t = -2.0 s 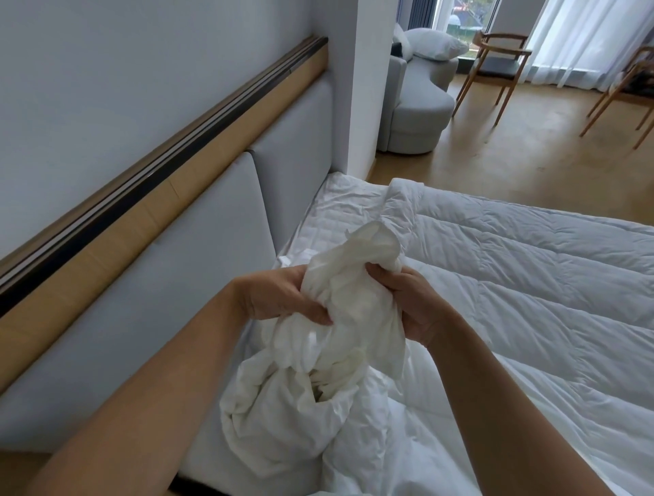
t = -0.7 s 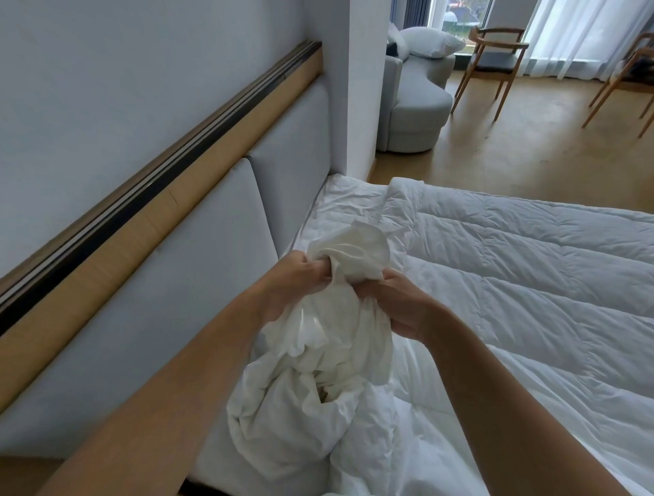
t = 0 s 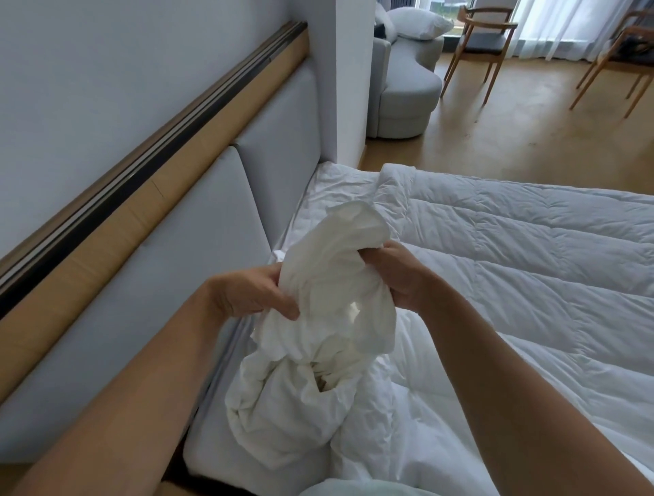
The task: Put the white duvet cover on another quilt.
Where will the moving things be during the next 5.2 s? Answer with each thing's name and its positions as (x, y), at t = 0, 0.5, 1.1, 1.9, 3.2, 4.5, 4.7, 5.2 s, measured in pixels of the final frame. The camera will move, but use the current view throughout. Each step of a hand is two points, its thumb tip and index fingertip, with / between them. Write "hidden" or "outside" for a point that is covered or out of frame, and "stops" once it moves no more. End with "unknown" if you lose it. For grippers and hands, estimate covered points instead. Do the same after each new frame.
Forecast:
white duvet cover: (319, 335) (321, 343) (322, 334) (320, 338) (281, 331) (279, 330) (277, 344) (282, 348)
left hand: (297, 324)/(320, 299) (308, 290)/(332, 276) (333, 295)/(347, 287) (313, 332)/(336, 302) (275, 239)/(296, 234) (260, 314)/(291, 293) (265, 295)/(289, 281) (284, 309)/(307, 290)
right hand: (345, 252)/(338, 252) (347, 333)/(336, 303) (345, 258)/(339, 255) (336, 253)/(327, 255) (293, 292)/(286, 272) (301, 266)/(292, 257) (294, 322)/(292, 304) (301, 303)/(298, 291)

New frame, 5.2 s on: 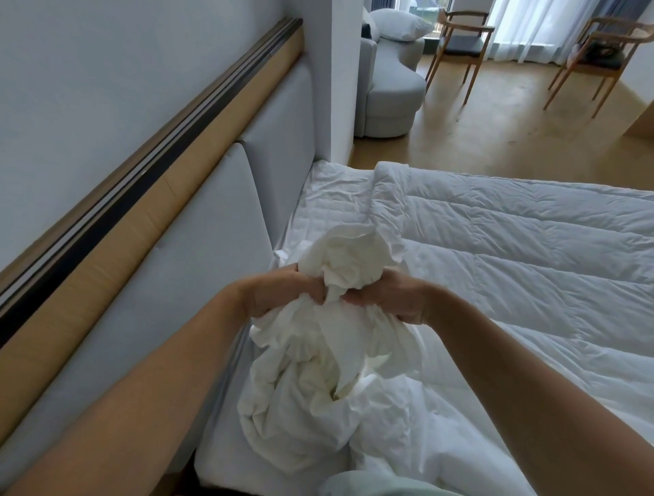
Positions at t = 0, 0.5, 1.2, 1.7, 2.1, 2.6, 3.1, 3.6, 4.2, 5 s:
white duvet cover: (322, 346) (325, 355) (313, 319) (325, 329) (323, 335) (319, 325) (321, 325) (329, 318) (311, 317) (320, 315)
left hand: (326, 305)/(343, 285) (331, 324)/(343, 314) (302, 202)/(312, 191) (320, 321)/(329, 302) (311, 240)/(330, 241) (291, 254)/(318, 252) (290, 264)/(319, 254) (316, 309)/(332, 293) (301, 248)/(320, 244) (311, 253)/(324, 253)
right hand: (339, 299)/(331, 287) (337, 301)/(331, 299) (309, 282)/(307, 264) (354, 253)/(338, 236) (316, 307)/(303, 274) (348, 262)/(326, 250) (330, 293)/(317, 278) (353, 236)/(345, 228) (340, 317)/(324, 311) (343, 258)/(324, 256)

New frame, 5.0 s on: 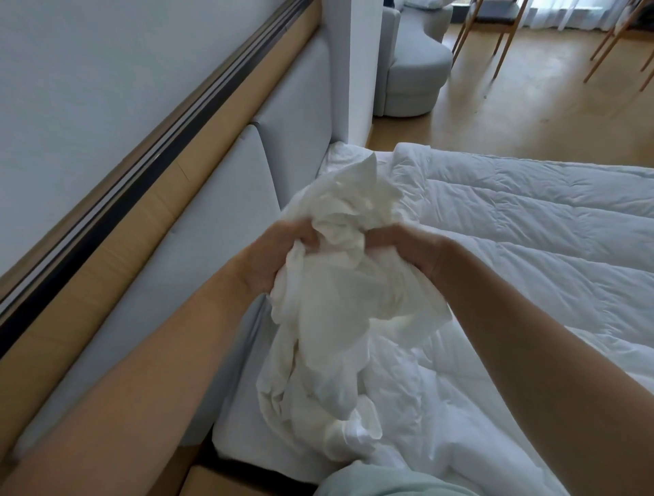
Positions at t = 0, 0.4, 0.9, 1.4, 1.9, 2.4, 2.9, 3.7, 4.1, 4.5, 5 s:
white duvet cover: (332, 307) (327, 314) (341, 305) (305, 286) (300, 264) (278, 165) outside (225, 10) (255, 77) (293, 167) (303, 233)
left hand: (324, 244)/(337, 242) (321, 230)/(335, 234) (317, 324)/(338, 298) (291, 204)/(312, 173) (260, 174)/(267, 151) (214, 20)/(223, 4) outside outside outside (253, 151)/(284, 118) (257, 115)/(285, 108)
right hand: (357, 249)/(337, 246) (349, 288)/(332, 273) (361, 215)/(352, 212) (316, 265)/(308, 245) (295, 194)/(293, 179) outside outside outside outside outside (310, 189)/(303, 185)

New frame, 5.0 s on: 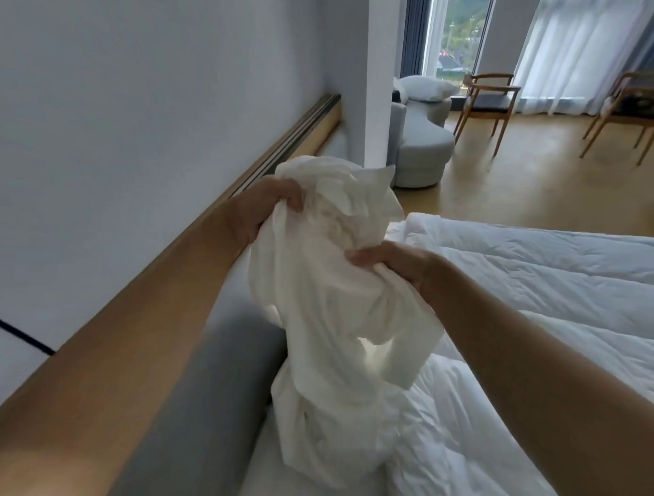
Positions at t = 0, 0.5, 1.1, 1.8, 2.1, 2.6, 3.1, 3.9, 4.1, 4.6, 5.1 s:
white duvet cover: (335, 307) (355, 312) (354, 314) (342, 323) (351, 333) (349, 345) (340, 326) (353, 315) (351, 312) (366, 306) (372, 294)
left hand: (303, 212)/(323, 204) (317, 273)/(329, 245) (333, 276)/(343, 264) (313, 246)/(333, 243) (329, 341)/(350, 317) (338, 349)/(355, 338) (320, 250)/(334, 238) (325, 308)/(356, 294) (326, 270)/(342, 259) (356, 302)/(340, 291) (360, 352)/(362, 350)
right hand: (344, 270)/(334, 263) (370, 239)/(359, 231) (375, 233)/(363, 222) (367, 282)/(347, 272) (360, 256)/(353, 252) (359, 273)/(352, 267) (367, 313)/(349, 293) (386, 245)/(368, 231) (384, 263)/(367, 248) (385, 243)/(389, 233) (395, 236)/(397, 221)

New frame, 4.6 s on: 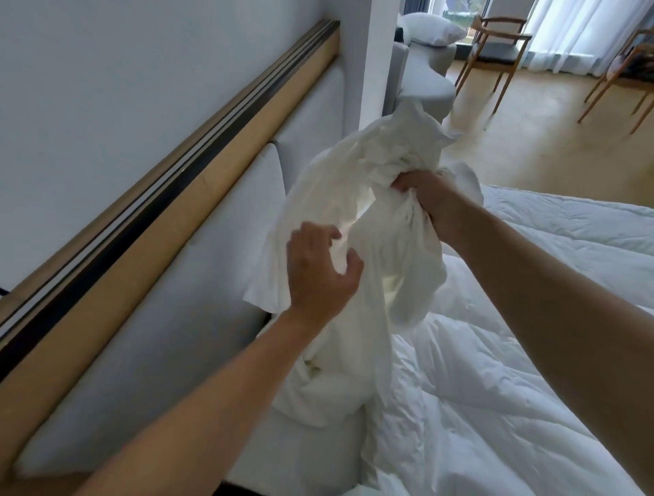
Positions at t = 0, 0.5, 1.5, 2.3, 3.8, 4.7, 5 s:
white duvet cover: (363, 256) (368, 244) (347, 292) (361, 206) (351, 223) (344, 280) (349, 286)
left hand: (354, 250)/(337, 238) (350, 303)/(352, 301) (347, 199)/(354, 211) (335, 319)/(317, 293) (287, 259)/(283, 252) (342, 206)/(339, 218) (353, 188)/(367, 213)
right hand: (389, 187)/(393, 177) (400, 179)/(403, 164) (332, 250)/(335, 240) (365, 145)/(370, 136) (353, 164)/(356, 148) (392, 256)/(363, 245) (368, 240)/(356, 230)

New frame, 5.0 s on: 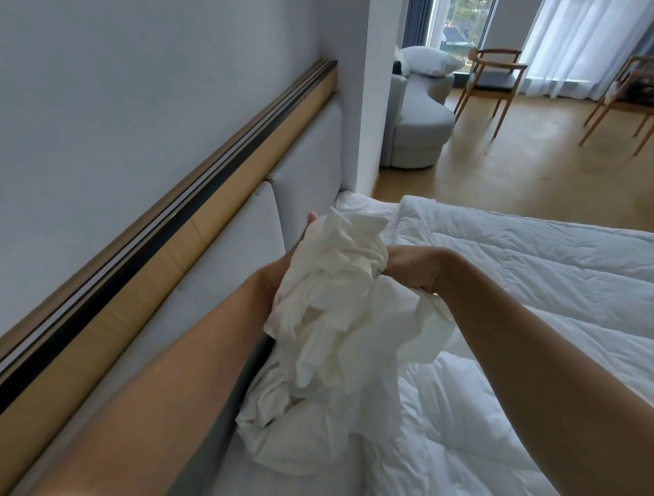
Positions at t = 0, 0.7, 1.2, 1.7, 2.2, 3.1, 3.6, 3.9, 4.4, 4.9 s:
white duvet cover: (335, 343) (340, 349) (339, 349) (345, 347) (345, 336) (345, 348) (355, 347) (355, 344) (345, 359) (349, 357)
left hand: (338, 239)/(354, 264) (317, 331)/(348, 318) (310, 303)/(334, 296) (309, 311)/(344, 298) (322, 290)/(354, 281) (332, 282)/(356, 282) (329, 337)/(358, 331) (324, 309)/(355, 303) (333, 288)/(363, 291) (342, 256)/(363, 262)
right hand: (356, 291)/(343, 281) (362, 283)/(348, 280) (385, 321)/(358, 308) (391, 287)/(365, 279) (392, 294)/(360, 277) (390, 314)/(361, 304) (397, 305)/(363, 298) (394, 299)/(358, 285) (388, 376)/(358, 362) (387, 369)/(356, 344)

